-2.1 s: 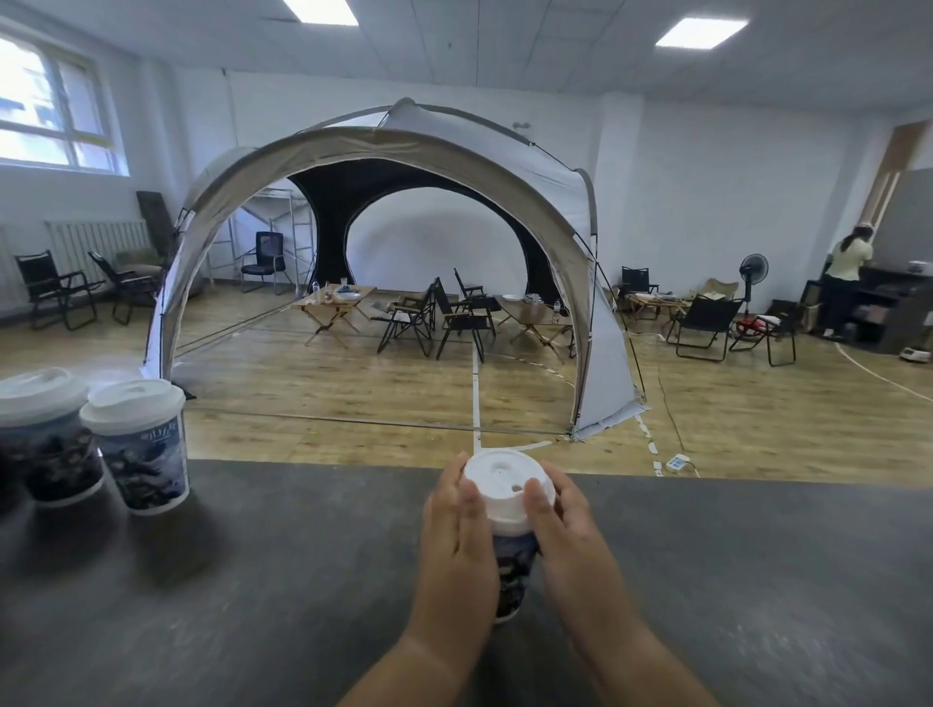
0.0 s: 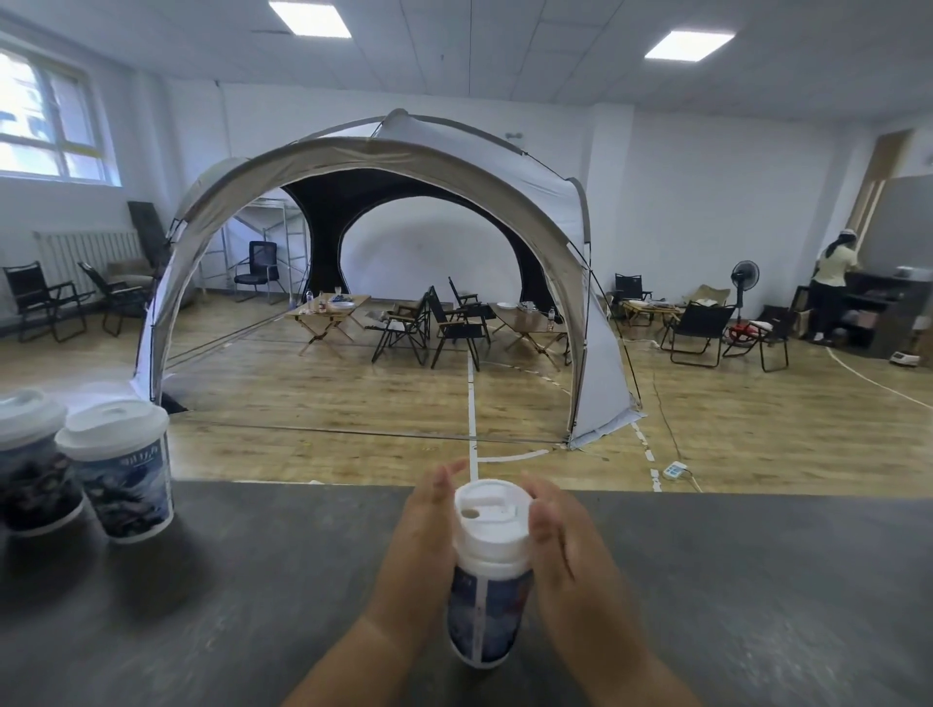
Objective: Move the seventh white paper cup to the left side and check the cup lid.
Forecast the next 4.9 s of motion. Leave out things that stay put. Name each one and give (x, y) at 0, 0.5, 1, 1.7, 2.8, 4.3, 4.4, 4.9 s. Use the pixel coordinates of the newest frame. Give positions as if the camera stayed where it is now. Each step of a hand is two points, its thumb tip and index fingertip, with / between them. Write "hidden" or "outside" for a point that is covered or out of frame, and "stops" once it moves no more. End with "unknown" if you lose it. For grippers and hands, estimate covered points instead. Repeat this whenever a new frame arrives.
blue illustrated paper cup with white lid: (490, 573) (497, 571) (494, 558) (524, 498) (561, 454) (569, 448) stops
left hand: (442, 472)/(485, 470) (449, 447)/(484, 472) (454, 452)/(494, 463) (544, 529)/(525, 458) (566, 488)/(597, 476) (563, 502)/(592, 493) (565, 508)/(589, 491) (573, 518)/(586, 486)

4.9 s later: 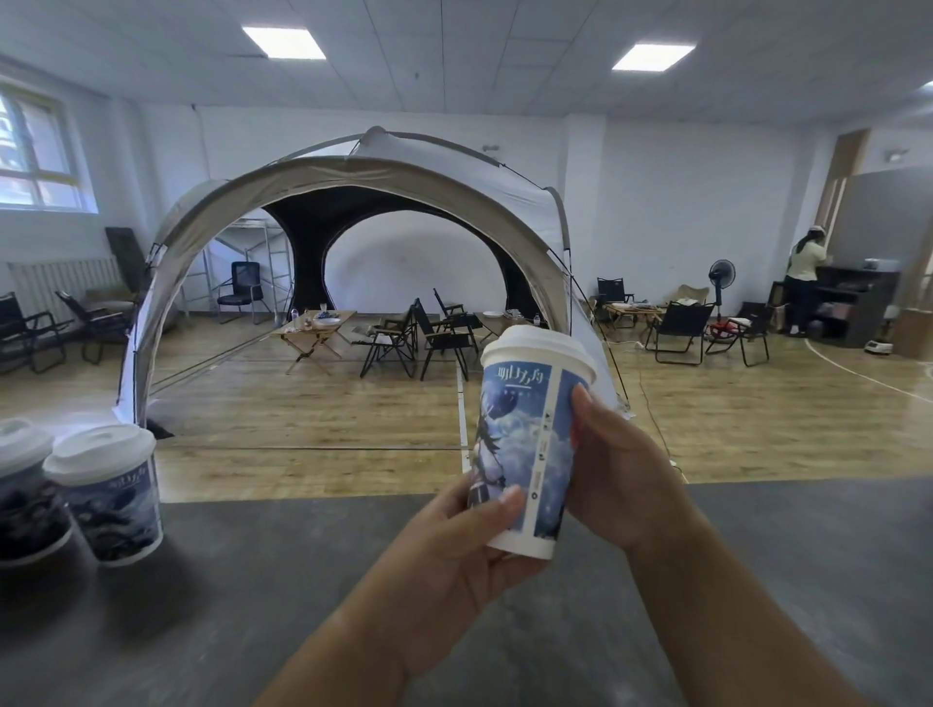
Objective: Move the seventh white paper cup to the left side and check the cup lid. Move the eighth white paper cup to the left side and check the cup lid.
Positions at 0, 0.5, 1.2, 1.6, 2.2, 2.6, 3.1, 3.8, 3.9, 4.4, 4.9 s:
blue illustrated paper cup with white lid: (528, 442) (523, 410) (527, 414) (522, 416) (352, 471) (31, 564) outside hidden hidden hidden hidden
left hand: (533, 505)/(550, 477) (489, 465)/(483, 414) (492, 441)/(529, 426) (534, 467)/(488, 418) (389, 532)/(349, 445) (101, 596)/(34, 548) (53, 616)/outside (475, 519)/(470, 487) (568, 527)/(560, 490) outside/(920, 518) outside
right hand: (563, 386)/(509, 383) (530, 367)/(548, 309) (560, 350)/(513, 336) (543, 379)/(538, 326) (344, 462)/(375, 357) (167, 511)/(97, 544) (96, 527)/(38, 564) (505, 483)/(490, 478) (626, 486)/(612, 477) outside outside

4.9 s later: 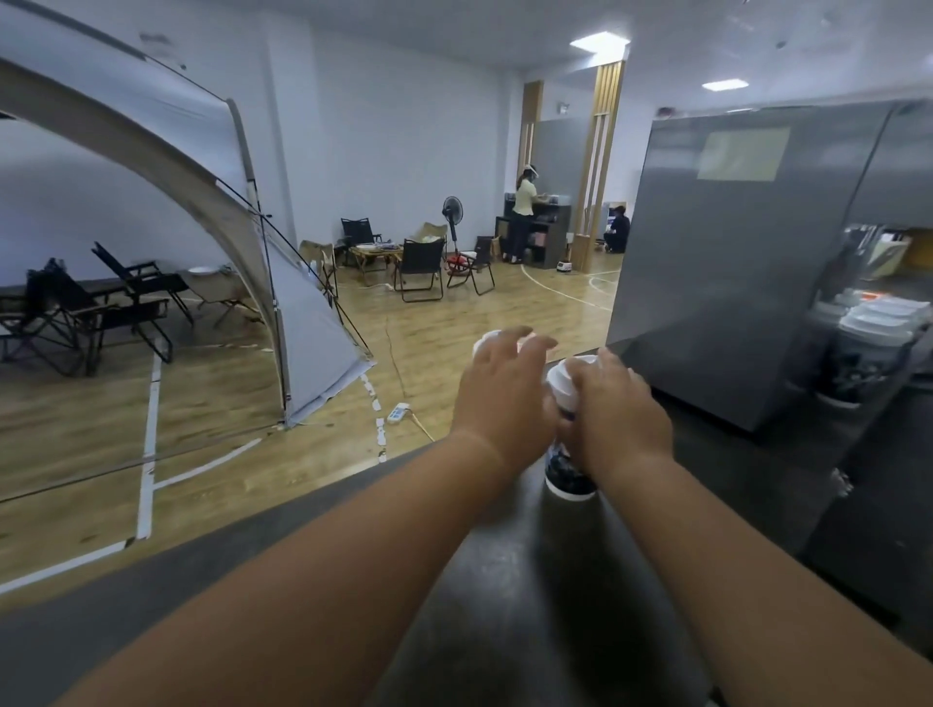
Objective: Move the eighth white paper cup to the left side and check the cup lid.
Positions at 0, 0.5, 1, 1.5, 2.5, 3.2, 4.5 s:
blue illustrated paper cup with white lid: (493, 382) (509, 395) (196, 447) hidden hidden hidden hidden
blue illustrated paper cup with white lid: (574, 430) (577, 427) (311, 454) hidden hidden hidden hidden
left hand: (547, 385)/(549, 331) (517, 379)/(527, 335) (123, 456)/(139, 358) unknown
right hand: (552, 405)/(567, 370) (555, 400)/(570, 355) (263, 431)/(304, 354) unknown

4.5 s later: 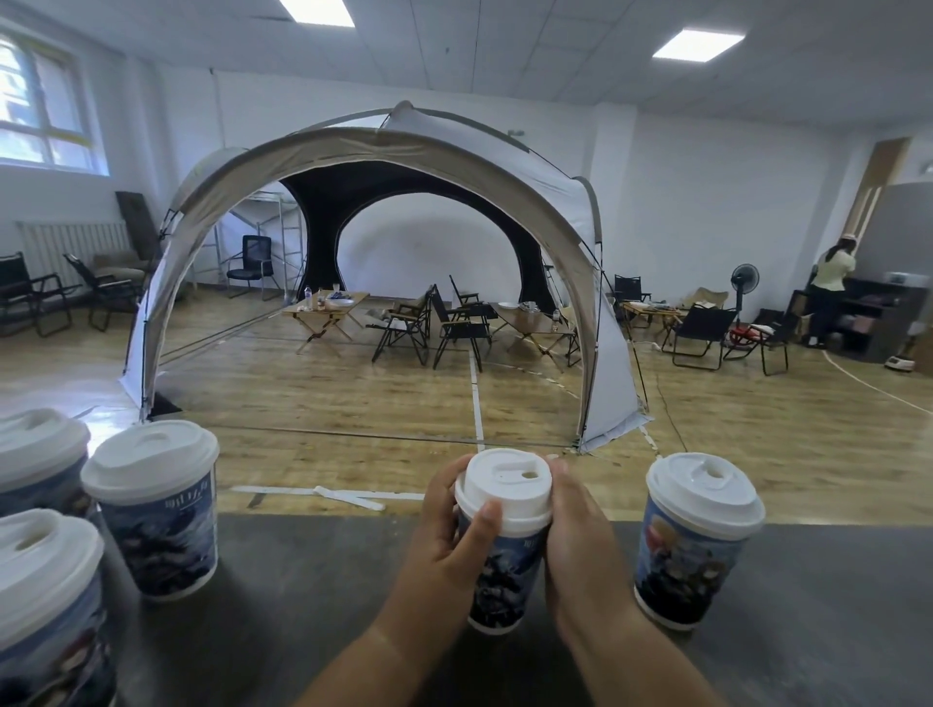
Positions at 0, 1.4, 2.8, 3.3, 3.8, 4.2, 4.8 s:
blue illustrated paper cup with white lid: (501, 541) (497, 560) (501, 567) (500, 568) (508, 567) stops
left hand: (508, 508)/(490, 461) (440, 474)/(481, 477) (464, 484)/(491, 470) (482, 491)/(493, 468) (480, 486)/(494, 468) (492, 508)/(488, 465) (439, 480)/(476, 481)
right hand: (552, 463)/(516, 455) (523, 495)/(494, 470) (524, 500)/(500, 472) (501, 528)/(505, 465) (537, 488)/(519, 447) (481, 526)/(527, 448) (521, 525)/(527, 464)

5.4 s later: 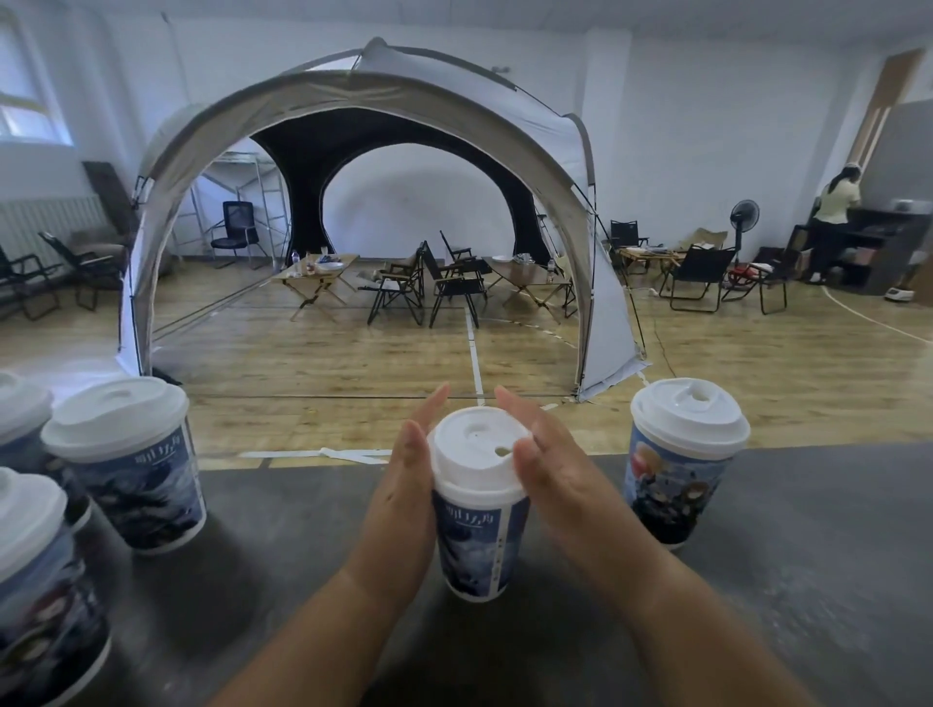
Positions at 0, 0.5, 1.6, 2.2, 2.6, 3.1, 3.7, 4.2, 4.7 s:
blue illustrated paper cup with white lid: (480, 504) (480, 506) (537, 485) (530, 482) (531, 477) (537, 482) (527, 472) stops
left hand: (420, 430)/(465, 395) (448, 438)/(474, 415) (530, 508)/(551, 497) (561, 534)/(531, 495) (555, 530)/(529, 497) (544, 531)/(533, 505) (536, 510)/(541, 507) (531, 506)/(525, 499) (518, 484)/(544, 503)
right hand: (501, 437)/(487, 388) (477, 470)/(493, 395) (561, 390)/(533, 411) (561, 400)/(546, 390) (556, 405)/(542, 394) (543, 405)/(544, 395) (551, 403)/(531, 401) (539, 418)/(547, 390) (543, 415)/(527, 402)

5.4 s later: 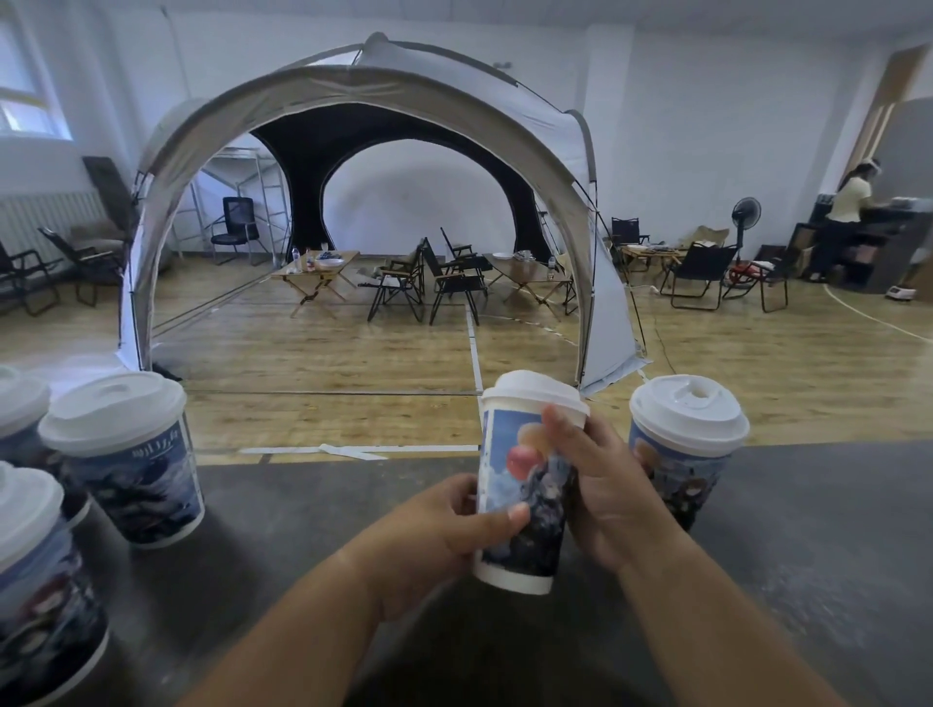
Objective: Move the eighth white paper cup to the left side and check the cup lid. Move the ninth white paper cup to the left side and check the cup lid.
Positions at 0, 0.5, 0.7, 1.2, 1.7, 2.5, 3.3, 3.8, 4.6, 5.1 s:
blue illustrated paper cup with white lid: (526, 481) (432, 432) (331, 417) (249, 457) (251, 465) stops
blue illustrated paper cup with white lid: (684, 452) (684, 452) (684, 452) (684, 452) (684, 452) (603, 481) (544, 494) (545, 496) (544, 499) (538, 516)
left hand: (533, 513)/(525, 496) (468, 481)/(420, 435) (376, 462)/(306, 427) (305, 499)/(231, 473) (479, 581)/(400, 517) (602, 417)/(583, 410) (525, 453)/(528, 415) (528, 453)/(538, 419) (533, 459)/(516, 408) (486, 431)/(507, 417)
right hand: (543, 410)/(521, 403) (501, 432)/(484, 406) (433, 432)/(408, 439) (321, 452)/(280, 476) (534, 496)/(492, 499) (680, 459)/(612, 438) (540, 408)/(510, 424) (599, 413)/(547, 415) (574, 452)/(559, 407) (567, 463)/(541, 422)

